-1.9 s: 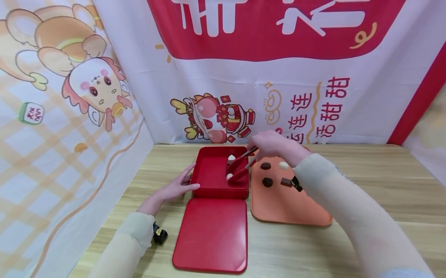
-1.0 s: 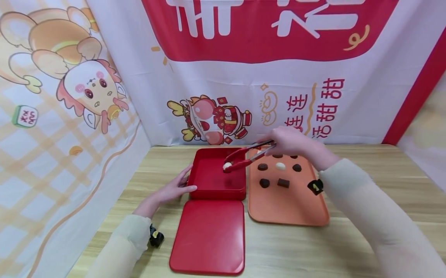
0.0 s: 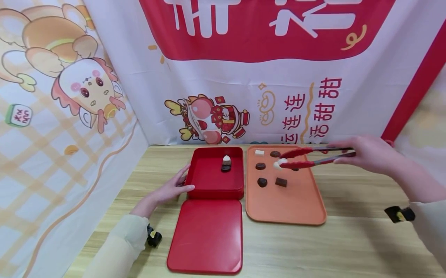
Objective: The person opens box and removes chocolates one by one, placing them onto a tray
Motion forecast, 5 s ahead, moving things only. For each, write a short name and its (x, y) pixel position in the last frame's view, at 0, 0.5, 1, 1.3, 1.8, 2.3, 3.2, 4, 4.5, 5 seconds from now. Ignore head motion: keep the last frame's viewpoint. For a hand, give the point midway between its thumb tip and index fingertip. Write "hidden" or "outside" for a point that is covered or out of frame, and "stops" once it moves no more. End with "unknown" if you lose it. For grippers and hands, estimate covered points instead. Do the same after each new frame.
red kitchen tongs: (325, 156) (343, 171) (342, 178) (341, 178) (334, 166) (299, 143) (254, 145) (243, 154) stops
round white chocolate: (282, 162) (299, 174) (299, 182) stops
right hand: (325, 157) (342, 172) (340, 179) (339, 179) (331, 167) (298, 142) (250, 143) (243, 153) stops

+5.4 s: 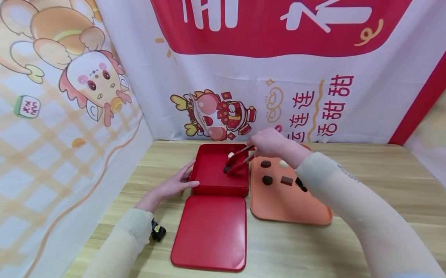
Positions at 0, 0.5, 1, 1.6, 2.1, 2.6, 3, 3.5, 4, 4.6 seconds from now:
red kitchen tongs: (248, 153) (248, 153) (257, 147) (285, 142) (308, 150) (318, 161) (316, 174) (314, 183) (311, 186) (311, 186)
dark oval chocolate: (227, 169) (227, 169) (227, 161) (246, 152) (266, 160) (273, 171) (273, 183) (271, 195) (269, 200) (269, 201)
right hand: (248, 152) (249, 152) (255, 147) (283, 142) (308, 153) (315, 164) (315, 176) (311, 185) (309, 188) (307, 188)

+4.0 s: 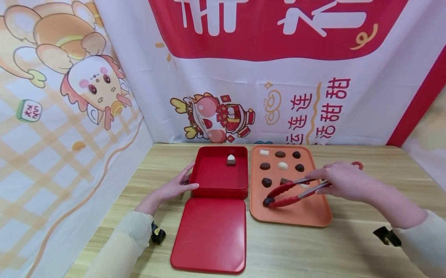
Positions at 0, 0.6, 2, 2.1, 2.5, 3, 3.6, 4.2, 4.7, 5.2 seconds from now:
red kitchen tongs: (309, 187) (309, 187) (285, 146) (280, 145) (264, 146) (255, 147) (248, 152) stops
right hand: (307, 189) (306, 190) (286, 146) (281, 145) (265, 145) (255, 147) (249, 151) stops

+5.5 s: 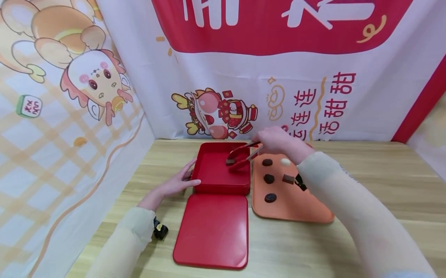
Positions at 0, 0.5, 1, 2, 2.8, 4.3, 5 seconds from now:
red kitchen tongs: (250, 151) (250, 153) (257, 148) (314, 158) (341, 177) (339, 191) (320, 164)
rectangular brown chocolate: (231, 161) (229, 165) (229, 160) (270, 165) (292, 178) (292, 198) (292, 199)
right hand: (253, 152) (253, 152) (258, 146) (312, 160) (342, 178) (336, 192) (317, 166)

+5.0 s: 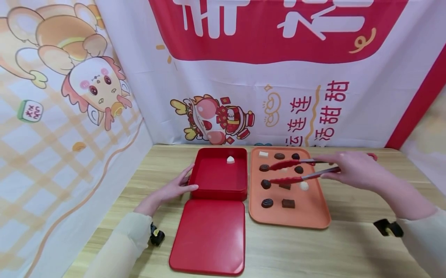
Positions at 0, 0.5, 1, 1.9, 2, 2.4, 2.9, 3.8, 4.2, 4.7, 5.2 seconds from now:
red kitchen tongs: (315, 168) (289, 151) (265, 148) (250, 152) (250, 153) (250, 155) (248, 155) (249, 155) (247, 156) (250, 154) (267, 149)
right hand: (313, 170) (286, 153) (263, 148) (251, 153) (252, 154) (252, 156) (250, 157) (251, 157) (249, 157) (249, 153) (265, 148)

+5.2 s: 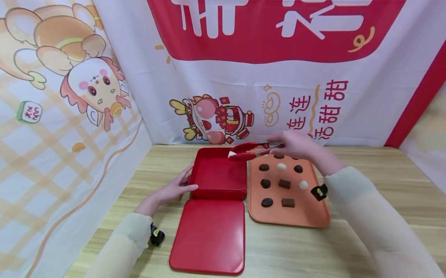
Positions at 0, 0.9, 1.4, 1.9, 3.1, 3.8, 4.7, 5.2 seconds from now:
red kitchen tongs: (266, 148) (320, 175) (354, 190) (359, 199) (364, 191) (364, 173) (362, 180) (359, 179)
white heart-shaped chocolate: (232, 154) (275, 177) (303, 191) (307, 201) stops
right hand: (264, 148) (320, 178) (351, 193) (354, 202) (361, 195) (360, 181) (360, 186) (355, 187)

